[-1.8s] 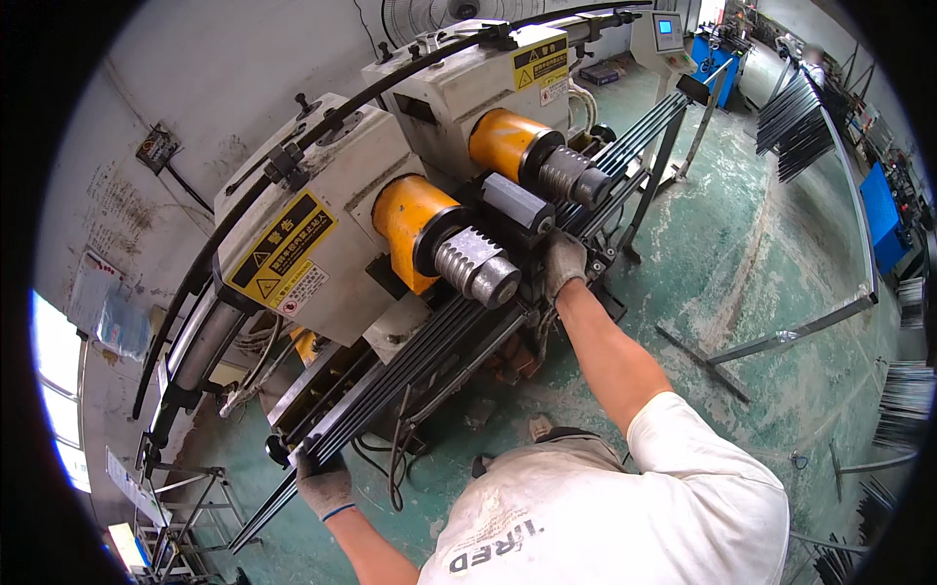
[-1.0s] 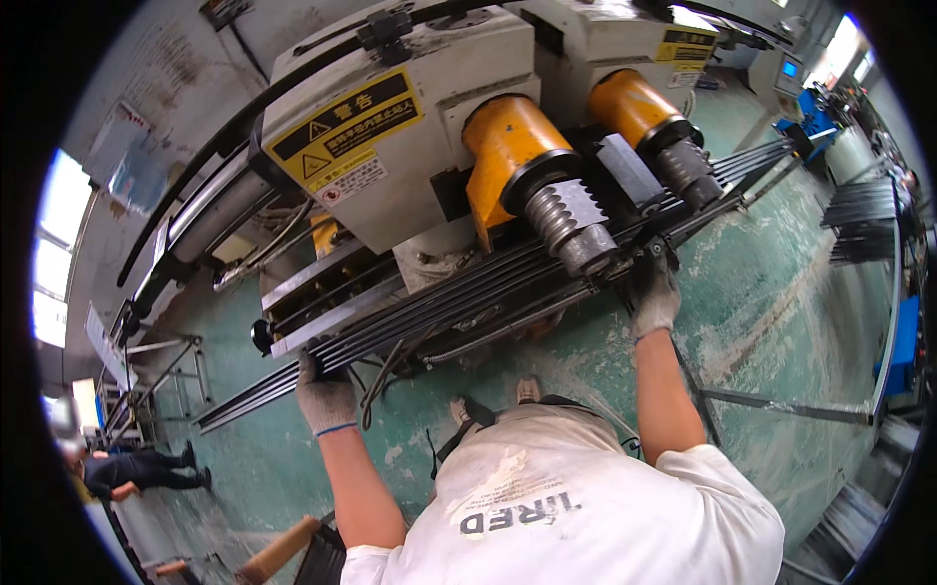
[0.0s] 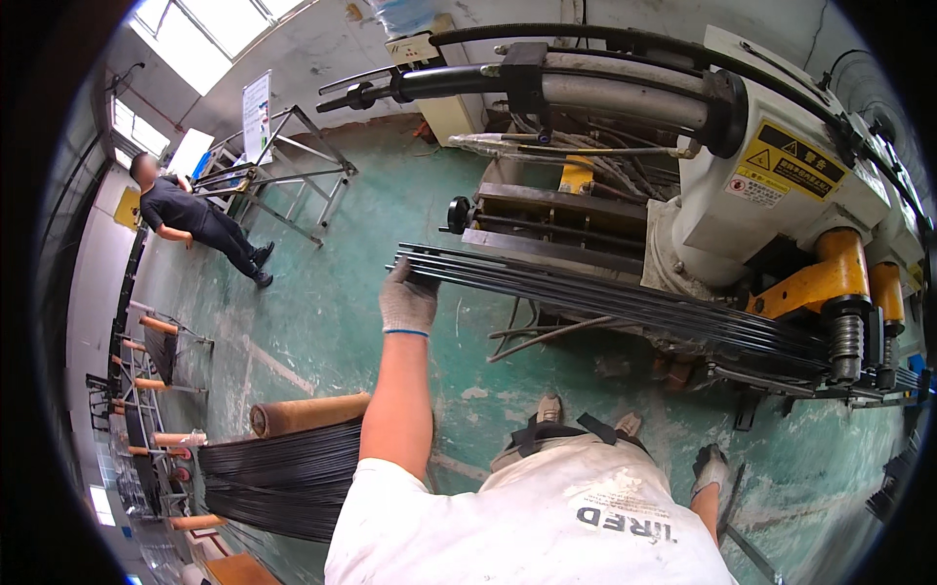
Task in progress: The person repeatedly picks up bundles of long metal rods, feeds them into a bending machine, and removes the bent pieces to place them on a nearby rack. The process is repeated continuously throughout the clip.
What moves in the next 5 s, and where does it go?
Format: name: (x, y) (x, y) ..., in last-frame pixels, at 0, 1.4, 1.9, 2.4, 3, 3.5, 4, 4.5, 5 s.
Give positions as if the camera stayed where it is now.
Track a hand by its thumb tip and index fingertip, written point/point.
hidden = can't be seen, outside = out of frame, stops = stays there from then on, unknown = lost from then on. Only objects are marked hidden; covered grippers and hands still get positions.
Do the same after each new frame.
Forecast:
bundle of black metal rods: (717, 322) (780, 331) (800, 344) (800, 344) (843, 364) (860, 379) stops
left hand: (401, 259)/(410, 250) (376, 285)/(400, 275) (590, 376)/(589, 372) (601, 345)/(613, 348) (565, 268)/(589, 255) (665, 126)/(626, 101) unknown
right hand: (713, 444)/(709, 444) (695, 439)/(689, 445) (737, 419)/(734, 420) (747, 455)/(744, 456) (846, 382)/(841, 374) (862, 357)/(853, 349) (859, 338)/(858, 329) stops

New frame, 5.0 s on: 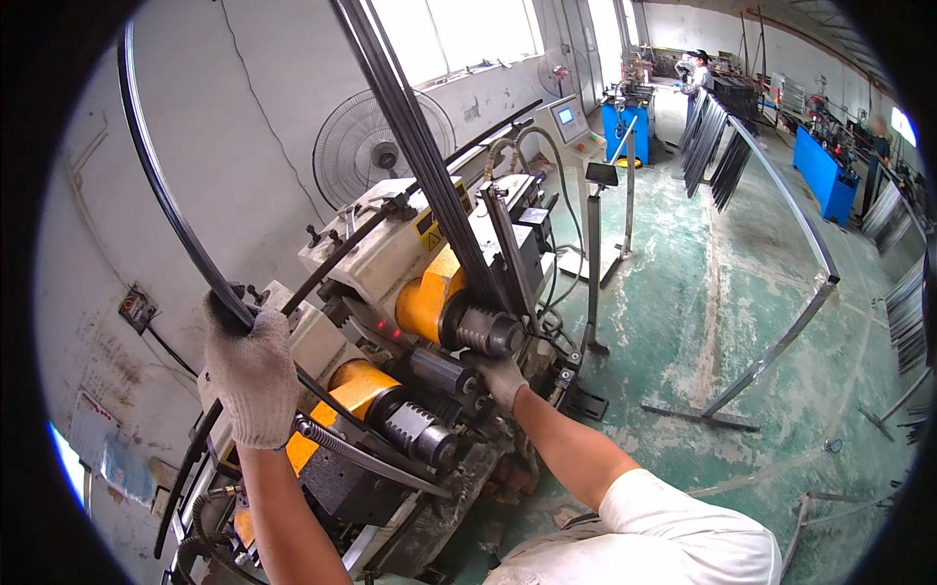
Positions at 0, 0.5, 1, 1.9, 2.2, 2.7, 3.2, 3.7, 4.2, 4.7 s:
bundle of black metal rods: (468, 402) (474, 403) (472, 398) (466, 405) (459, 407) (477, 396) (748, 405) (865, 283) (822, 231) (780, 333)
left hand: (261, 317)/(246, 298) (263, 316)/(246, 298) (253, 327)/(237, 310) (270, 361)/(264, 346) (252, 393)/(266, 365) (258, 383)/(253, 370) outside/(436, 580) (695, 485)/(691, 476) (714, 495)/(700, 493) outside
right hand: (465, 359)/(465, 349) (467, 358)/(467, 348) (466, 361)/(464, 353) (477, 371)/(470, 363) (487, 386)/(470, 374) (479, 383)/(475, 371) (724, 381)/(723, 386) (839, 263)/(841, 265) (808, 221)/(808, 228) (715, 467)/(716, 463)

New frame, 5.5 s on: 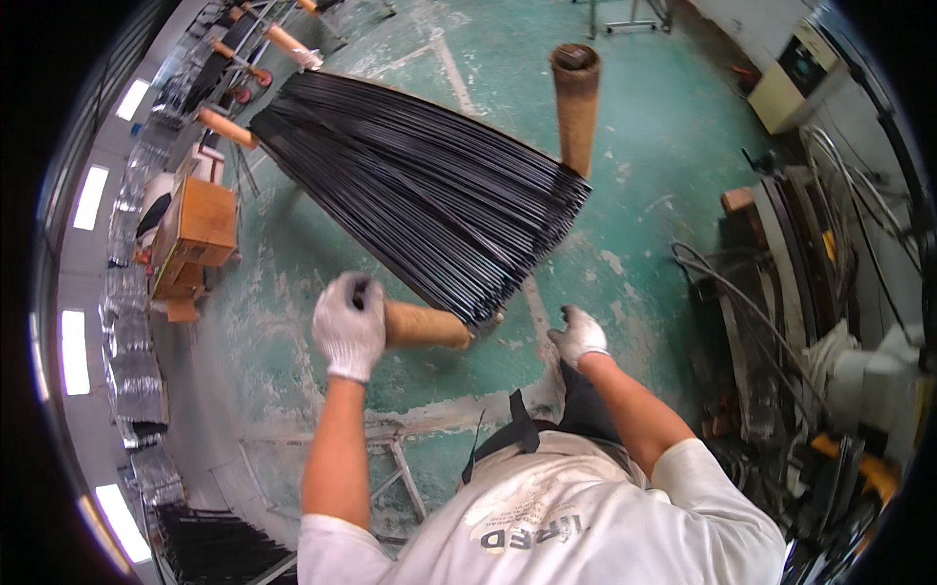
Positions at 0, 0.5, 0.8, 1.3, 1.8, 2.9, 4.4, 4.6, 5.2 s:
bundle of black metal rods: hidden hidden (401, 214) (407, 211) (460, 215) (668, 426) (800, 491) (802, 487) (794, 496)
left hand: (374, 283)/(364, 280) (359, 298)/(352, 294) (360, 297)/(351, 295) (356, 295)/(350, 291) (502, 314)/(492, 299) (665, 288)/(666, 294) (865, 332)/(862, 343) (867, 317)/(864, 327) (865, 366)/(864, 371)
right hand: (554, 332)/(568, 309) (455, 288)/(474, 258) (465, 280)/(479, 270) (471, 264)/(483, 255) (608, 323)/(628, 320) (722, 539)/(730, 533) (821, 537)/(824, 527) (818, 522)/(817, 519) (813, 551)/(816, 537)

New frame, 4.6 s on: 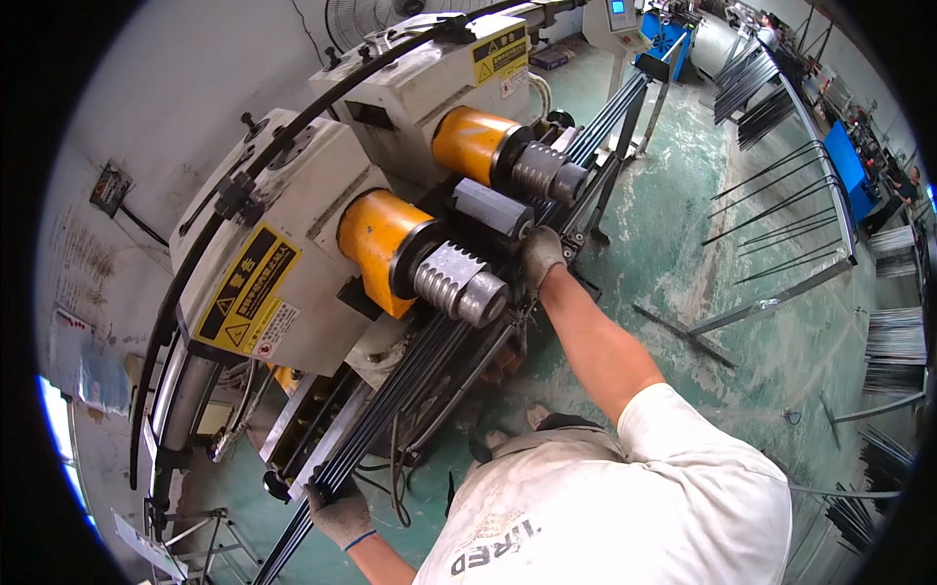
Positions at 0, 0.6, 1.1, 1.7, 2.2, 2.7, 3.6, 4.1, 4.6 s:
bundle of black metal rods: (495, 278) (503, 268) (488, 289) (307, 492) (270, 546) (266, 559) (389, 397) (444, 324) (444, 324)
left hand: (303, 482)/(311, 468) (332, 449)/(336, 432) (345, 453)/(347, 438) (283, 543)/(281, 529) (269, 582)/(268, 570) (266, 573)/(263, 558) outside/(297, 566) (405, 471)/(397, 463) (368, 479)/(373, 466)
right hand: (512, 251)/(510, 246) (547, 225)/(529, 233) (563, 274)/(562, 272) (588, 349)/(587, 355) (574, 377)/(575, 387) (557, 377)/(559, 381) (548, 386)/(558, 396) (562, 331)/(569, 336) (572, 347)/(576, 352)

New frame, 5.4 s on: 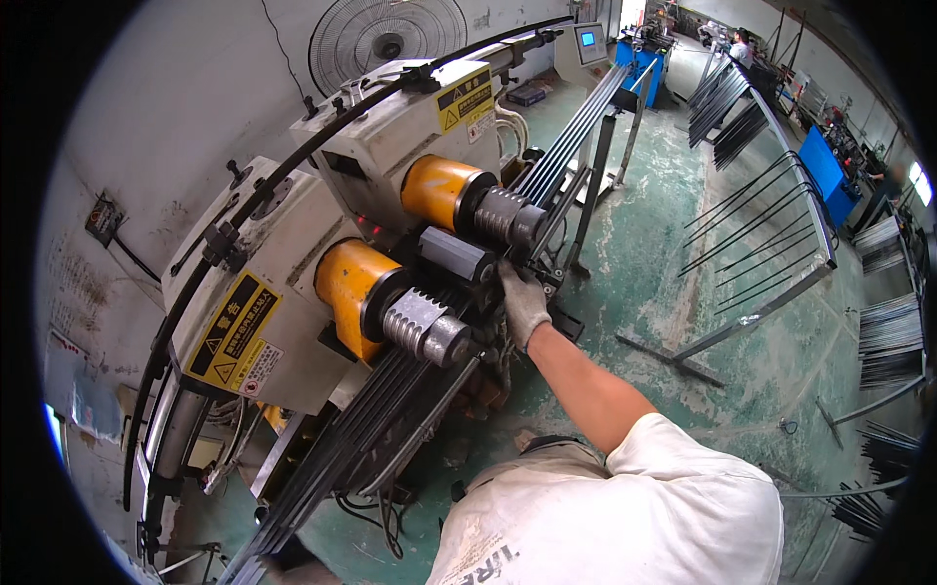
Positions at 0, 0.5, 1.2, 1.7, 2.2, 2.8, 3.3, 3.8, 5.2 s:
bundle of black metal rods: (471, 307) (481, 297) (488, 293) (486, 285) (487, 287) (488, 285) (485, 294) (484, 293) (797, 337)
left hand: (264, 547)/(256, 532) (117, 455)/(110, 427) (294, 154)/(275, 145) (293, 158)/(271, 142) (299, 138)/(263, 130) (215, 125)/(215, 102) (199, 200)/(195, 191) (166, 217)/(169, 209) (613, 464)/(612, 440)
right hand: (507, 260)/(503, 261) (486, 246)/(480, 242) (485, 249)/(479, 238) (482, 249)/(479, 236) (480, 250)/(477, 238) (480, 244)/(475, 239) (483, 261)/(475, 257) (484, 274)/(473, 260) (802, 302)/(798, 307)

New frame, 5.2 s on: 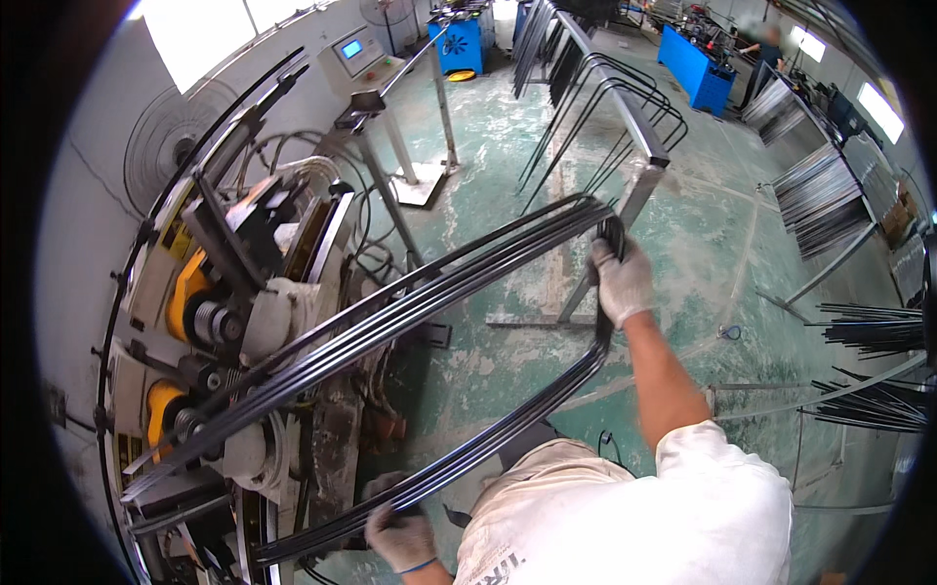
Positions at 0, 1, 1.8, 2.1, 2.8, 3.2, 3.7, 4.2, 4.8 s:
bundle of black metal rods: (608, 285) (638, 102) (633, 122) stops
U-shaped black metal rod: hidden hidden (679, 95) (699, 41) hidden (891, 266) (681, 388) (596, 447) (542, 428)
left hand: (383, 508)/(381, 484) (536, 374)/(526, 366) (534, 380)/(523, 374) (537, 393)/(527, 386) (511, 428)/(504, 414) (426, 519)/(461, 444) (393, 565)/(391, 558) (490, 580)/(483, 581) (531, 567)/(522, 569)
right hand: (593, 240)/(596, 246) (637, 99)/(629, 85) (643, 80)/(646, 79) (670, 24)/(673, 21) outside (826, 36)/(821, 29) (698, 394)/(657, 399) (579, 414)/(566, 421) (515, 405)/(522, 413)

